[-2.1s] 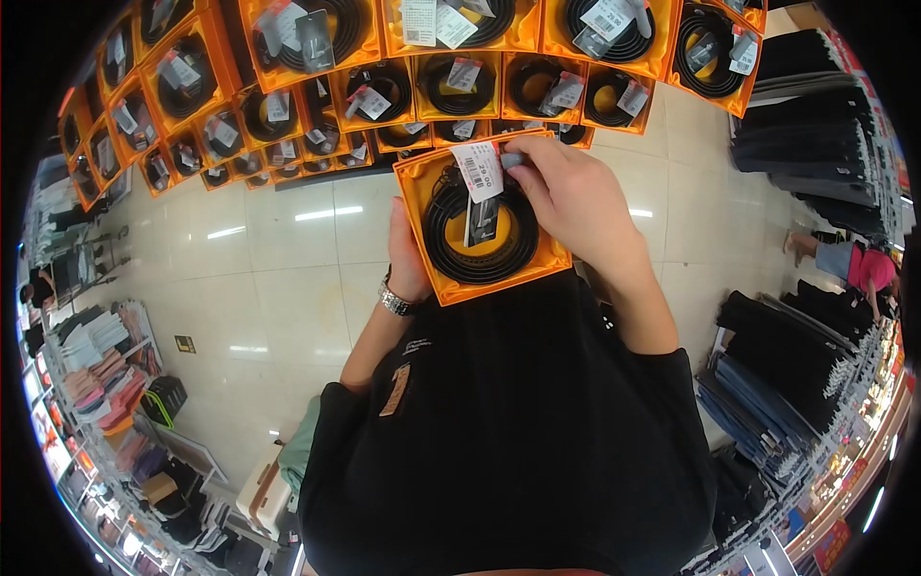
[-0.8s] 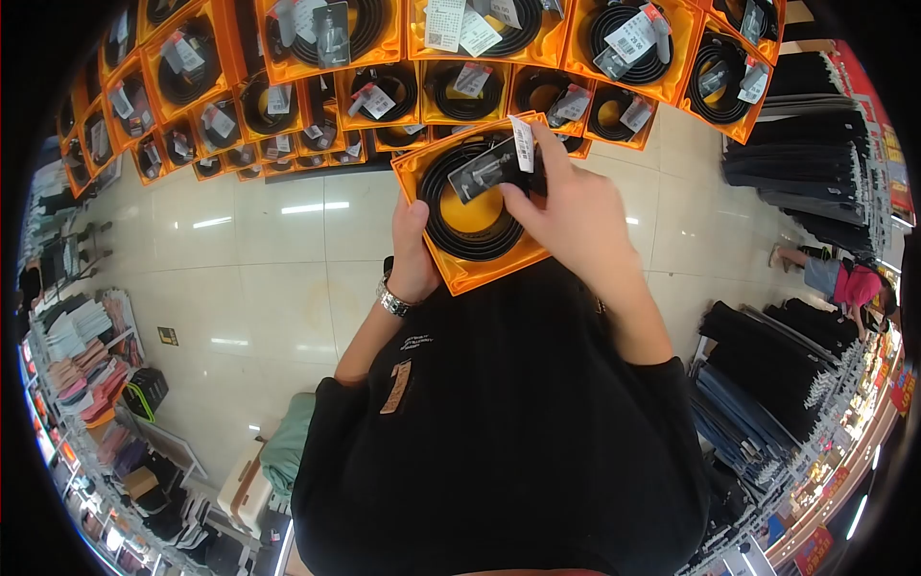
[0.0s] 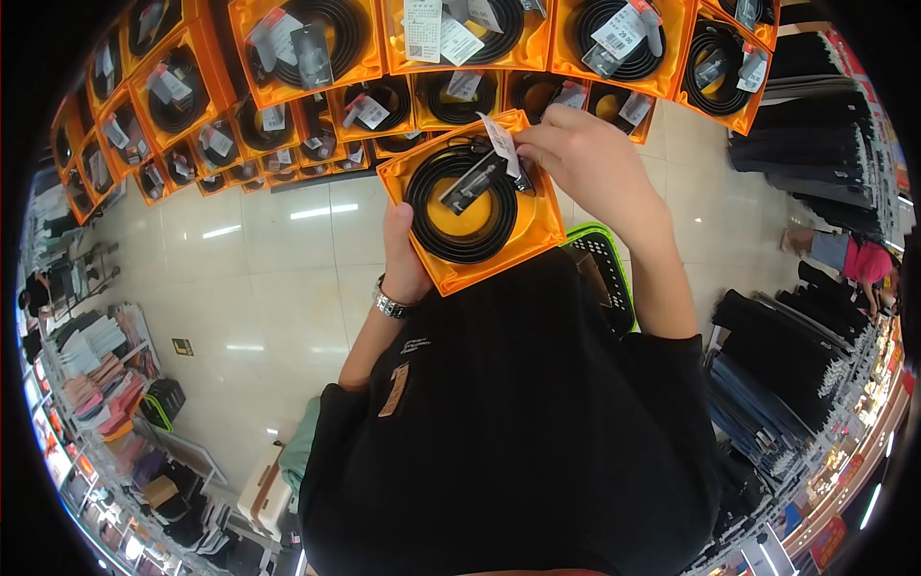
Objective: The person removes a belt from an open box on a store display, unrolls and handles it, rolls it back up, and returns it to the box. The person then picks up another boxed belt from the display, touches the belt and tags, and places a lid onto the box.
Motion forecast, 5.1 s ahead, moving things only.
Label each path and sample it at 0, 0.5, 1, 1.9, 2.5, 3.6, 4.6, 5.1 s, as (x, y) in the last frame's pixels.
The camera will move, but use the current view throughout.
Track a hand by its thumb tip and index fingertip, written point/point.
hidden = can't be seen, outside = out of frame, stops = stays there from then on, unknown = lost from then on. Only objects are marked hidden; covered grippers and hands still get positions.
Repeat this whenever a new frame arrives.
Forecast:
orange belt box: (472, 203) (470, 187) (472, 193) (470, 205) (474, 210) (472, 204) (455, 188) (452, 190)
coiled black belt with tags: (462, 203) (460, 182) (463, 192) (460, 207) (464, 212) (461, 212) (447, 198) (444, 200)
left hand: (404, 202)/(429, 176) (394, 179)/(428, 156) (394, 187)/(429, 162) (387, 197)/(424, 175) (389, 205)/(431, 177) (402, 199)/(425, 167) (382, 193)/(406, 163) (377, 194)/(406, 164)
right hand: (538, 151)/(536, 140) (526, 152)/(523, 81) (554, 130)/(543, 95) (540, 172)/(540, 151) (523, 159)/(526, 107) (468, 188)/(491, 129) (497, 164)/(512, 100) (510, 147)/(520, 107)

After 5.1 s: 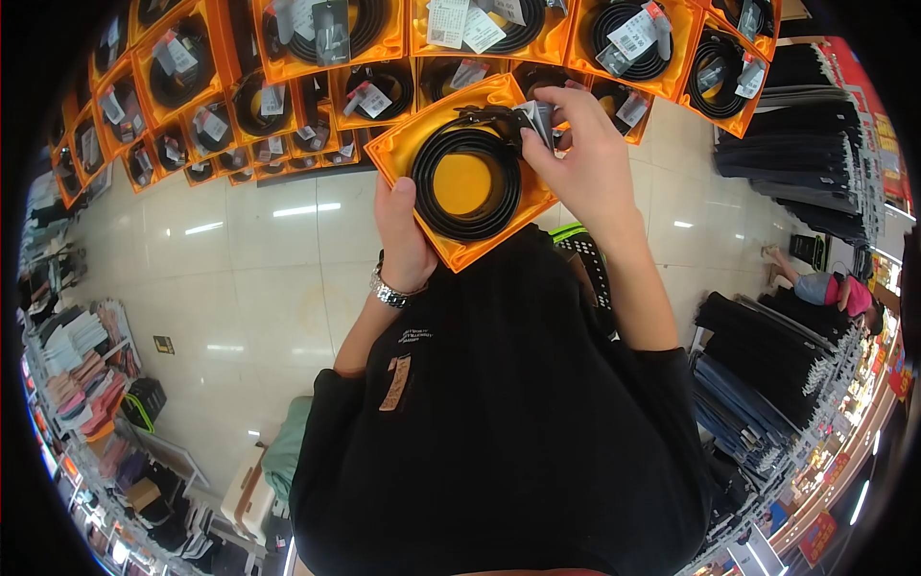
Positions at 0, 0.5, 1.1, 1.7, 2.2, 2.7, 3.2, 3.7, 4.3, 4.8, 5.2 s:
orange belt box: (466, 174) (473, 190) (474, 192) (481, 192) (490, 188) (495, 194) (491, 209) (508, 229) (503, 223) (514, 222) (531, 220)
coiled black belt with tags: (463, 181) (473, 199) (474, 200) (480, 200) (492, 197) (494, 202) (480, 221) (500, 238) (497, 231) (507, 230) (523, 225)
left hand: (392, 174)/(419, 147) (407, 188)/(427, 161) (401, 189)/(436, 167) (406, 187)/(437, 167) (419, 188)/(438, 165) (421, 186)/(446, 171) (412, 191)/(449, 174) (404, 190)/(469, 175) (424, 179)/(466, 176) (451, 179)/(470, 174) (468, 174)/(487, 175)
right hand: (532, 133)/(544, 95) (541, 149)/(538, 123) (513, 157)/(528, 112) (537, 157)/(543, 116) (551, 156)/(553, 116) (549, 168)/(567, 128) (583, 149)/(547, 141) (575, 181)/(569, 155) (592, 187)/(588, 172) (597, 203)/(602, 187) (618, 207)/(622, 192)

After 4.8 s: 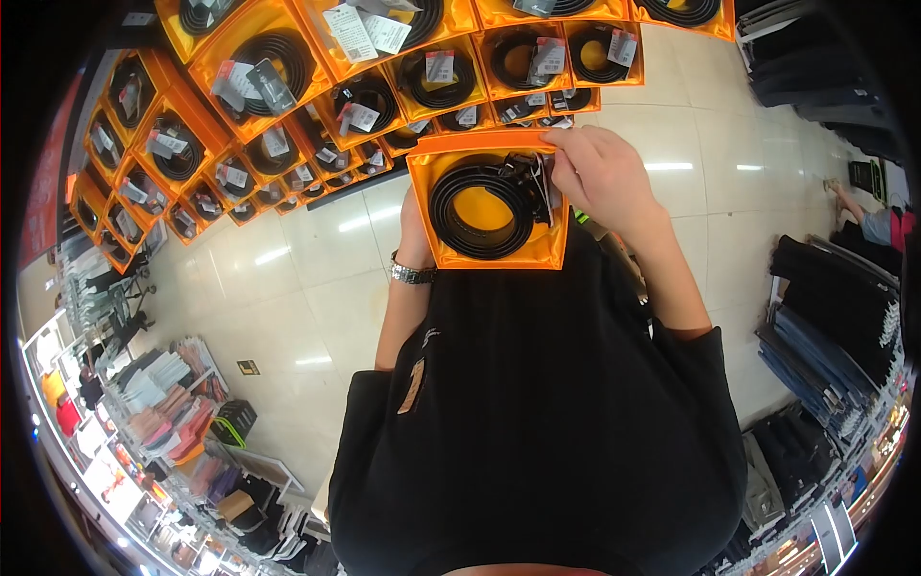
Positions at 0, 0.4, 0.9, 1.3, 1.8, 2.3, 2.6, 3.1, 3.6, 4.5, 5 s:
orange belt box: (488, 200) (507, 194) (532, 181) (518, 185) (508, 189) (481, 206) (472, 194) (508, 207) (558, 187) (586, 95) (520, 140)
coiled black belt with tags: (482, 210) (499, 201) (527, 190) (512, 194) (499, 195) (472, 213) (467, 204) (498, 214) (552, 181) hidden hidden
orange box lid: hidden hidden hidden hidden hidden hidden (423, 245) (426, 188) (459, 143) (512, 158) (521, 206)
left hand: (427, 174)/(448, 163) (445, 164)/(467, 159) (455, 150)/(478, 137) (436, 124)/(465, 118) (425, 127)/(454, 124) (407, 140)/(439, 139) (415, 154)/(432, 146) (389, 172)/(384, 148) (469, 192)/(457, 150) (454, 171)/(462, 148) (483, 219)/(469, 189)
right hand: (558, 159)/(557, 140) (586, 156)/(579, 138) (609, 150)/(607, 131) (587, 154)/(586, 135) (568, 137)/(564, 118) (490, 157)/(486, 144) (481, 131)/(475, 117) (545, 152)/(534, 127) (580, 144)/(562, 126) (600, 140)/(584, 119) (598, 202)/(579, 156)

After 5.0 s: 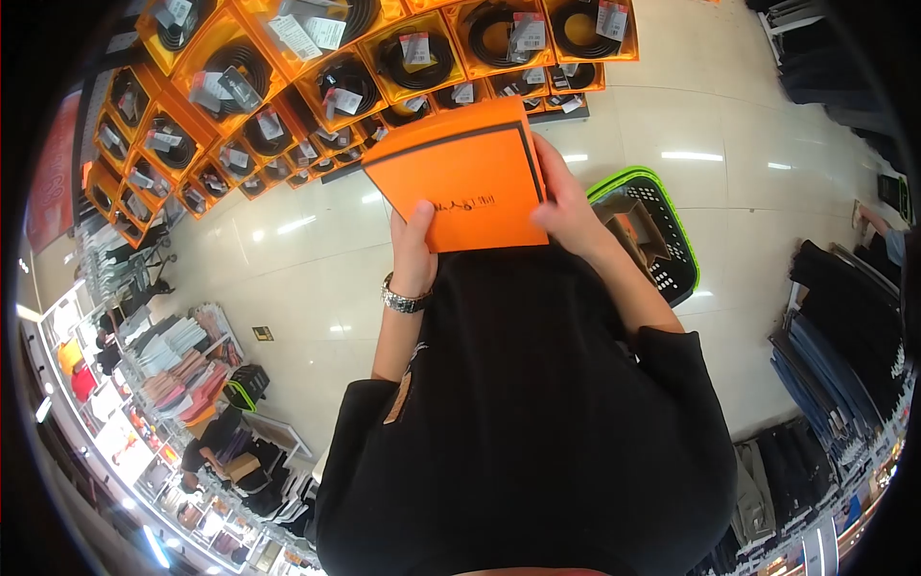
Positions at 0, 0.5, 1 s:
orange belt box: (460, 121) (429, 235) hidden
orange box lid: (462, 189) (436, 292) (450, 303)
left hand: (425, 202)/(422, 172) (389, 274)/(374, 233) (425, 308)/(436, 291)
right hand: (536, 184)/(528, 134) (469, 301)/(481, 242) (467, 315)/(479, 289)

